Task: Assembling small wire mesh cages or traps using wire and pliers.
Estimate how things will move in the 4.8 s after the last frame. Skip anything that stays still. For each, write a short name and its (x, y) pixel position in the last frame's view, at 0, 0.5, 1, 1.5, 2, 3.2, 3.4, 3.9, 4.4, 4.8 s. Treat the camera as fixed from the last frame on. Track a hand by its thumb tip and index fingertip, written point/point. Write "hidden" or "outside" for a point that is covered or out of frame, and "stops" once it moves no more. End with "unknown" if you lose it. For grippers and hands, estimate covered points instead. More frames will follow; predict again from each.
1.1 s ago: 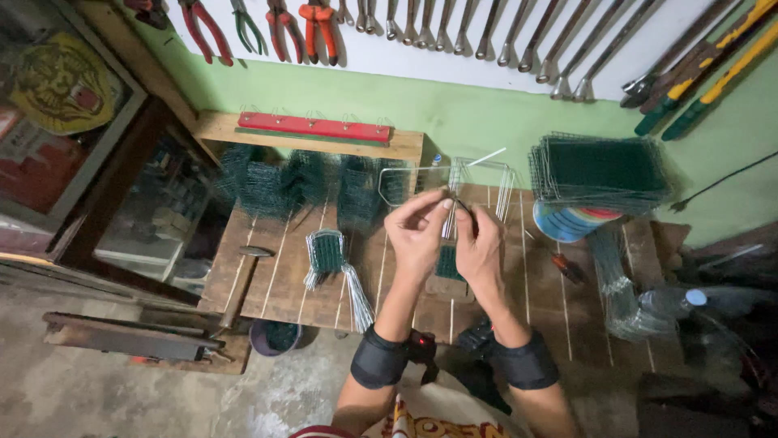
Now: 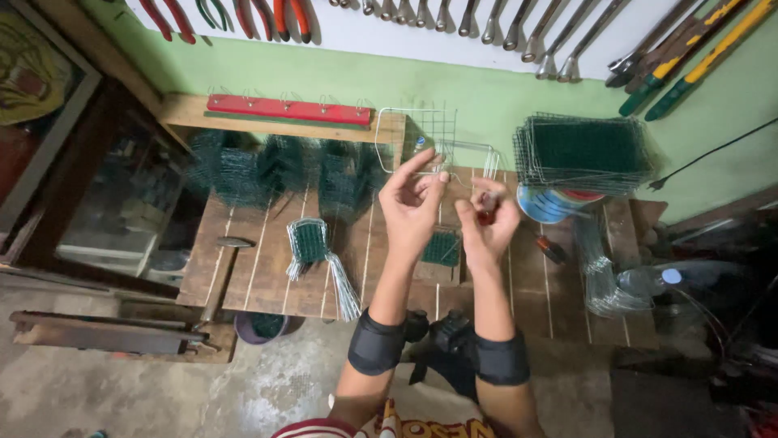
wire frame with mesh panel: (428, 140) (466, 131) (483, 118) (513, 127) (527, 138) (528, 147) (513, 130) (514, 127) (519, 133) (519, 137)
red-handled pliers: (481, 204) (540, 206) (553, 187) (564, 180) (577, 190) (582, 182) (553, 181) (502, 192) (503, 191) (497, 189)
left hand: (442, 178)/(431, 150) (462, 188)/(449, 143) (474, 168)/(465, 131) (473, 170)/(466, 129) (486, 172)/(484, 139) (491, 190)/(494, 171) (484, 178)/(483, 156) (489, 174)/(488, 152) (493, 176)/(492, 156) (489, 177)/(496, 161)
right hand: (458, 200)/(473, 184) (533, 186)/(531, 194) (546, 169)/(540, 176) (556, 162)/(552, 169) (568, 169)/(561, 176) (569, 162)/(561, 170) (552, 177)/(529, 178) (499, 188)/(488, 187) (502, 186)/(487, 180) (499, 187)/(495, 191)

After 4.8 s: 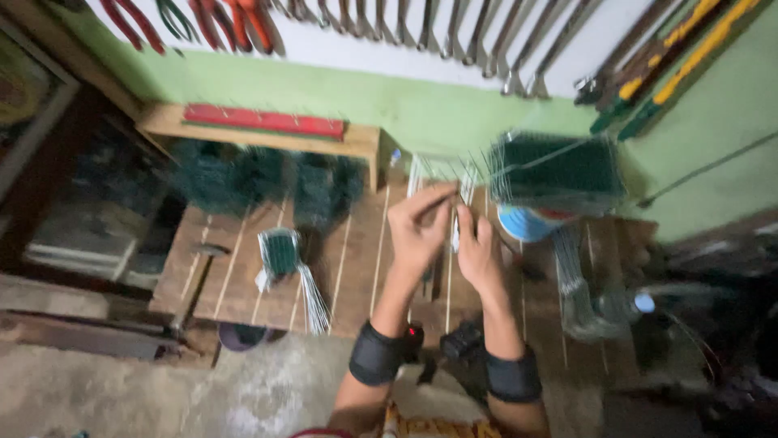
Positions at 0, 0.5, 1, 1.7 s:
wire frame with mesh panel: (474, 164) (478, 159) (492, 178) (506, 179)
red-handled pliers: (463, 212) (475, 211) (485, 198) (495, 202)
left hand: (446, 202)/(452, 186) (450, 205)/(450, 181) (455, 223)/(456, 196) (466, 222)/(466, 201)
right hand: (463, 210)/(462, 214) (459, 209)/(468, 195) (465, 222)/(474, 195) (474, 222)/(481, 198)

